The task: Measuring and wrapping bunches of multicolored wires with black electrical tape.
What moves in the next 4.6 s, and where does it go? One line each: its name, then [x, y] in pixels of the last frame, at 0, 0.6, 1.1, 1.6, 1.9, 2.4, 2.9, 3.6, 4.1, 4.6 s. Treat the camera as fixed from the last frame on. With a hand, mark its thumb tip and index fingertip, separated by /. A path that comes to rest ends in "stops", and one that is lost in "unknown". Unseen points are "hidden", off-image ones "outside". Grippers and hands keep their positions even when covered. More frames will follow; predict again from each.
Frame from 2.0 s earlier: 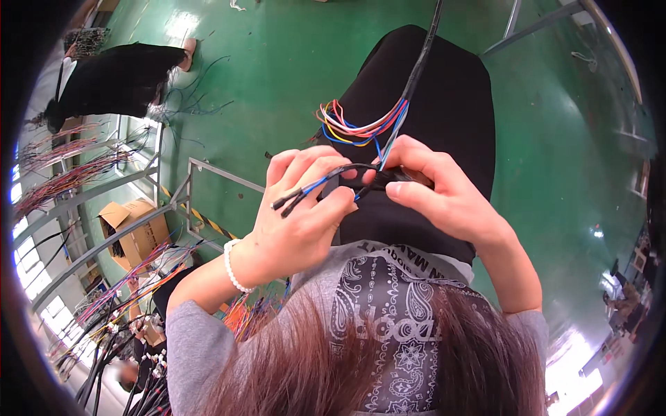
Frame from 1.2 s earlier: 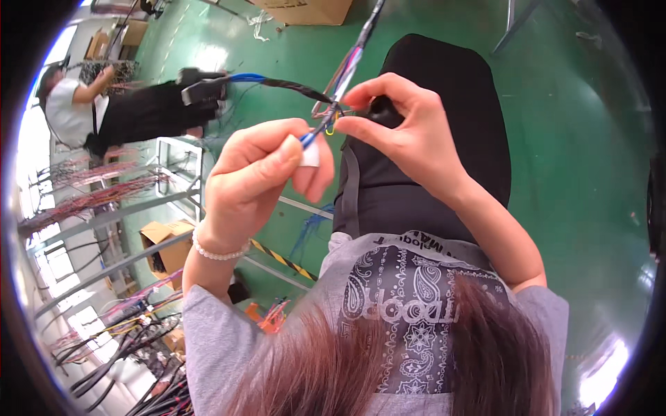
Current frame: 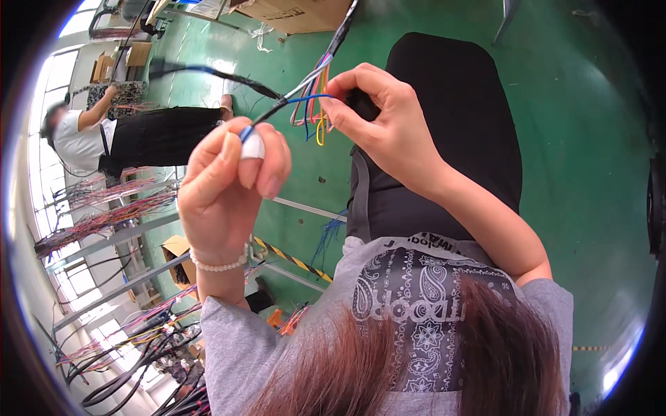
black electrical tape roll: [361, 104] [322, 55] outside outside outside hidden hidden hidden hidden hidden
multicolored wire harness: [295, 96] [235, 65] outside outside outside hidden hidden hidden outside hidden
left hand: [224, 132]/[240, 180] [159, 59]/[165, 59] outside [217, 15]/[219, 6] outside unknown
right hand: [329, 105]/[333, 102] [303, 55]/[306, 72] outside outside outside unknown

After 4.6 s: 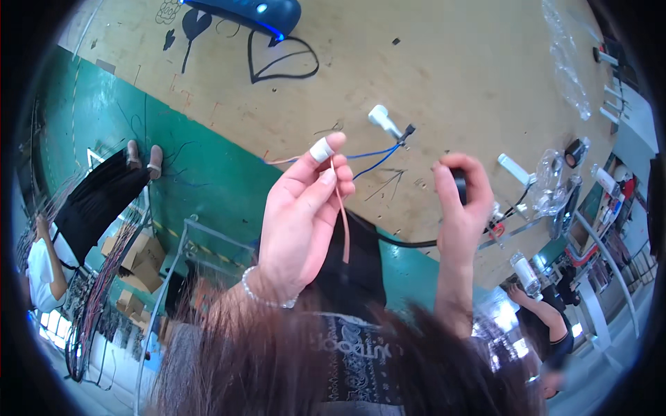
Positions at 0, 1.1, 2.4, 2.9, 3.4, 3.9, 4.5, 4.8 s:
black electrical tape roll: [458, 186] [454, 152] [429, 179] [418, 178] [410, 188] [402, 191] [398, 195] [400, 202]
multicolored wire harness: [354, 166] [324, 156] [359, 156] [379, 158] [358, 171] [360, 166] stops
left hand: [344, 173]/[346, 140] [403, 169]/[396, 169] [390, 154]/[377, 135] [384, 154]/[377, 164] [384, 182]/[377, 151] [376, 180]/[367, 142] [372, 177]/[367, 140] [374, 178]/[365, 136]
right hand: [423, 168]/[429, 158] [424, 142]/[421, 139] [430, 169]/[430, 133] [403, 196]/[426, 142] [399, 218]/[431, 173] [390, 227]/[414, 178] [372, 232]/[402, 182] [392, 226]/[400, 179]

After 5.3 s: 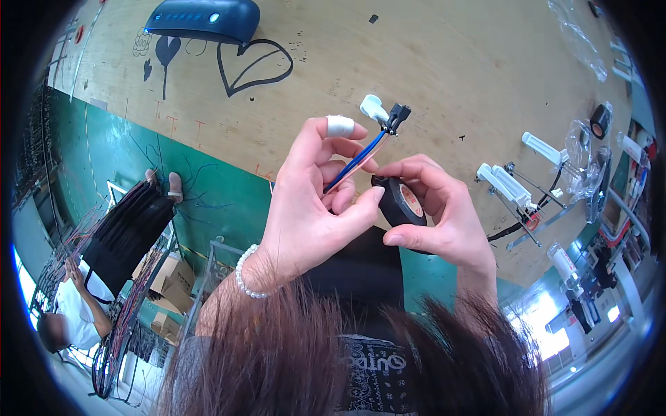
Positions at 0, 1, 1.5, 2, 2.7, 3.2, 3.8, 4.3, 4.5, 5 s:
black electrical tape roll: [402, 203] [410, 186] [395, 179] [394, 181] [398, 204] [361, 208] [343, 146] [348, 135] [345, 148] [333, 160]
multicolored wire harness: [343, 175] [368, 154] [366, 161] [361, 166] [369, 167] [376, 159] [367, 173] [340, 188] [347, 185] [352, 192]
left hand: [367, 189]/[357, 133] [366, 162]/[356, 143] [362, 178]/[349, 172] [359, 175]/[348, 173] [364, 178]/[363, 150] [360, 189]/[354, 178] [353, 182]/[355, 188] [357, 182]/[348, 176] [353, 182]/[342, 173] [356, 193]/[348, 190]
right hand: [383, 241]/[384, 174] [396, 211]/[401, 160] [378, 205]/[379, 145] [379, 206]/[375, 150] [367, 238]/[384, 164] [359, 265]/[385, 158] [379, 184]/[380, 136] [377, 170]/[368, 137] [372, 172]/[369, 140] [349, 209]/[363, 160]

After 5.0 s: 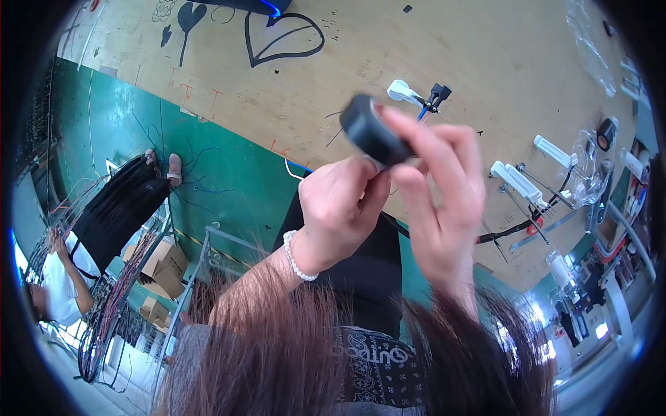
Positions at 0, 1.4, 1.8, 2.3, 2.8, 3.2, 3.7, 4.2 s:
black electrical tape roll: [375, 131] [393, 199] [364, 153] [362, 159] [345, 168] [394, 220] [360, 180] [353, 189]
multicolored wire harness: [382, 172] [386, 159] [376, 192] [364, 213] [362, 216] [361, 216] [355, 227] [350, 238]
left hand: [385, 173]/[379, 168] [355, 208]/[354, 201] [359, 206]/[356, 207] [346, 229]/[343, 227] [352, 233]/[350, 231] [345, 234]/[344, 232] [334, 248]/[339, 246] [338, 256]/[342, 254]
right hand: [389, 182]/[402, 136] [368, 210]/[386, 189] [397, 152]/[376, 130] [383, 151]/[396, 138] [355, 193]/[368, 179] [376, 221]/[376, 204] [386, 181]/[366, 159] [355, 192]/[366, 165]

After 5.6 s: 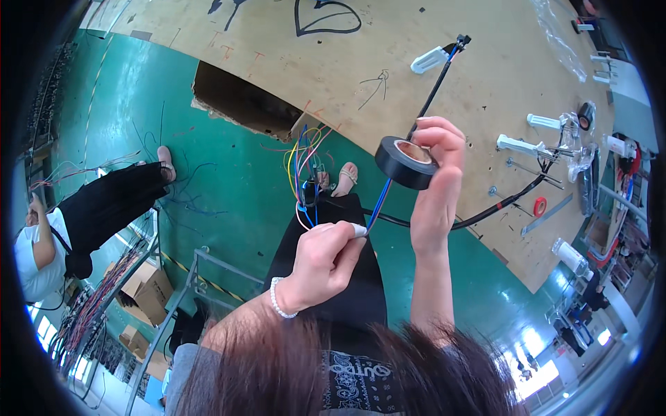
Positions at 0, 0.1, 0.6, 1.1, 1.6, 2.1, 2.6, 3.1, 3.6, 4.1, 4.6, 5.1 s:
black electrical tape roll: [406, 162] [382, 165] [383, 146] [380, 156] [403, 204] [384, 193] [365, 184] [358, 187] [350, 220] [372, 234] [344, 220] [327, 251]
multicolored wire harness: [373, 218] [373, 222] [372, 225] [375, 225] [369, 224] [369, 221] [357, 245] [346, 245] [341, 242] [336, 248] [335, 268] [326, 271]
left hand: [359, 241]/[359, 237] [360, 244]/[360, 240] [358, 239]/[359, 236] [362, 241]/[365, 236] [354, 238]/[356, 237] [356, 237]/[360, 233] [338, 257]/[340, 255] [331, 262]/[334, 258] [334, 258]/[334, 254] [324, 266]/[322, 264] [319, 279]/[316, 277] [315, 285]/[313, 285]
right hand: [447, 164]/[409, 138] [426, 171]/[402, 138] [433, 136]/[374, 130] [380, 160]/[398, 134] [406, 214]/[392, 195] [401, 190]/[387, 178] [387, 175]/[378, 166] [368, 186]/[380, 160] [353, 233]/[365, 223] [368, 233]/[352, 215] [372, 209]/[350, 191] [328, 266]/[340, 244]

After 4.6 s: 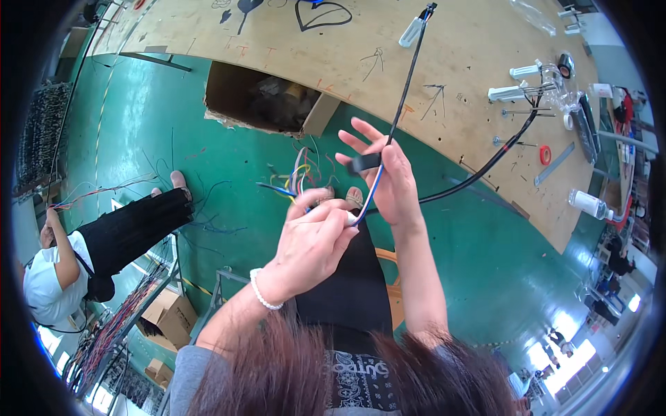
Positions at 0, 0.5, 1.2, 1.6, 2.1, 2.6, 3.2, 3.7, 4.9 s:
black electrical tape roll: [365, 163] [355, 177] [356, 186] [364, 183] [354, 179] [346, 185] [334, 221] [371, 233] [363, 246]
multicolored wire harness: [363, 213] [354, 221] [357, 224] [354, 223] [358, 229] [355, 240] [320, 233] [346, 239] [347, 247]
left hand: [349, 229]/[347, 225] [346, 241]/[344, 237] [348, 240]/[348, 240] [347, 241]/[343, 242] [349, 247]/[346, 250] [348, 253]/[342, 254] [351, 253]/[343, 254] [346, 251]/[337, 253] [348, 261]/[343, 255]
right hand: [388, 146]/[366, 137] [358, 190]/[366, 169] [361, 200]/[372, 190] [389, 180]/[366, 175] [363, 186]/[363, 156] [360, 199]/[365, 179] [343, 230]/[354, 218] [352, 234]/[356, 216] [349, 254]/[360, 248]

